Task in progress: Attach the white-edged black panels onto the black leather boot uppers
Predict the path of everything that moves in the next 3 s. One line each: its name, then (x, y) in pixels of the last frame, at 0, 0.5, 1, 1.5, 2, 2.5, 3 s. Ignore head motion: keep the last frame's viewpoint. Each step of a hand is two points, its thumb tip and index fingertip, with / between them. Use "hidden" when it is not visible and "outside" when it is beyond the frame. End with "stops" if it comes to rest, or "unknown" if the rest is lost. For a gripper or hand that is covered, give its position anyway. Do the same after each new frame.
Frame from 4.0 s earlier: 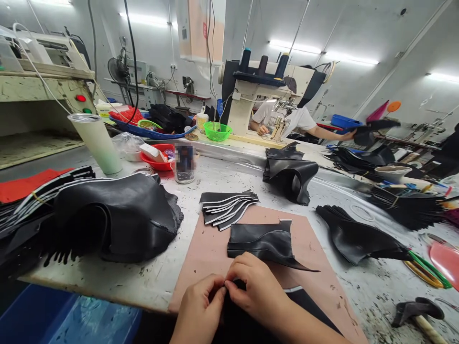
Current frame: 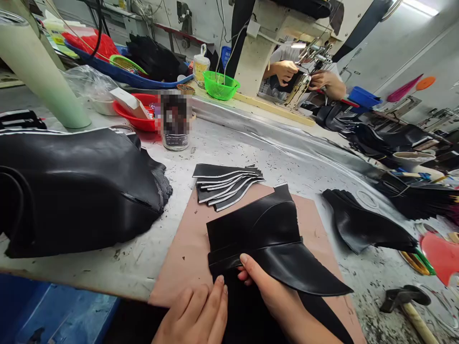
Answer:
black leather boot upper: (262, 320) (254, 317) (254, 311) (269, 324) (287, 324) (298, 331) (307, 329)
curved black leather panel: (265, 242) (265, 241) (263, 244) (262, 244) (260, 240) (259, 240) (253, 237)
left hand: (217, 313)/(227, 292) (218, 315)/(229, 290) (222, 318)/(226, 290) (247, 297)/(243, 261) (256, 300)/(247, 265) (268, 319)/(261, 260) (283, 327)/(273, 264)
right hand: (241, 252)/(238, 273) (240, 253)/(237, 277) (254, 256)/(253, 251) (255, 259)/(256, 257) (293, 262)/(285, 241) (292, 262)/(283, 248) (297, 261)/(297, 261)

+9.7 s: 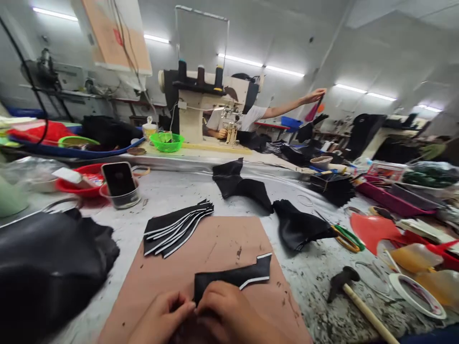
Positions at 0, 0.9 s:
white-edged black panel: (231, 279) (227, 292)
left hand: (201, 298)/(189, 318) (190, 314)/(184, 325)
right hand: (197, 324)/(192, 323) (198, 323)/(194, 335)

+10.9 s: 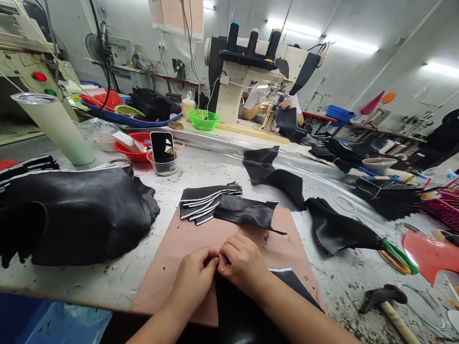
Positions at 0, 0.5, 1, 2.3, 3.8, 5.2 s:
white-edged black panel: (245, 205) (245, 205) (245, 205) (221, 240) (224, 239) (227, 237)
curved black leather panel: (251, 217) (251, 217) (251, 217) (237, 252) (241, 251) (247, 263)
black leather boot upper: (255, 313) (260, 301) (255, 298) (220, 315) (221, 320) (256, 325)
left hand: (217, 258)/(223, 265) (213, 254)/(219, 255) (213, 253)/(218, 263) (193, 318)/(205, 298) (196, 321)/(208, 297) (218, 309)/(224, 281)
right hand: (223, 255)/(222, 262) (315, 303)/(324, 320) unknown

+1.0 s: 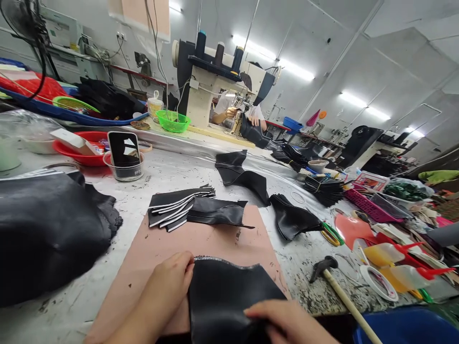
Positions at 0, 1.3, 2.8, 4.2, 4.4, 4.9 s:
white-edged black panel: (217, 207) (195, 246) (198, 244) (201, 242) stops
curved black leather panel: (222, 217) (211, 255) (215, 253) (222, 265) (221, 264) (220, 259)
black leather boot upper: (229, 296) (195, 323) (197, 328) (232, 323) (233, 323) (241, 317)
left hand: (187, 261)/(192, 270) (165, 335)/(179, 311) (168, 338)/(182, 309) (193, 319)/(199, 287) (194, 309)/(205, 279) (202, 302)/(213, 277)

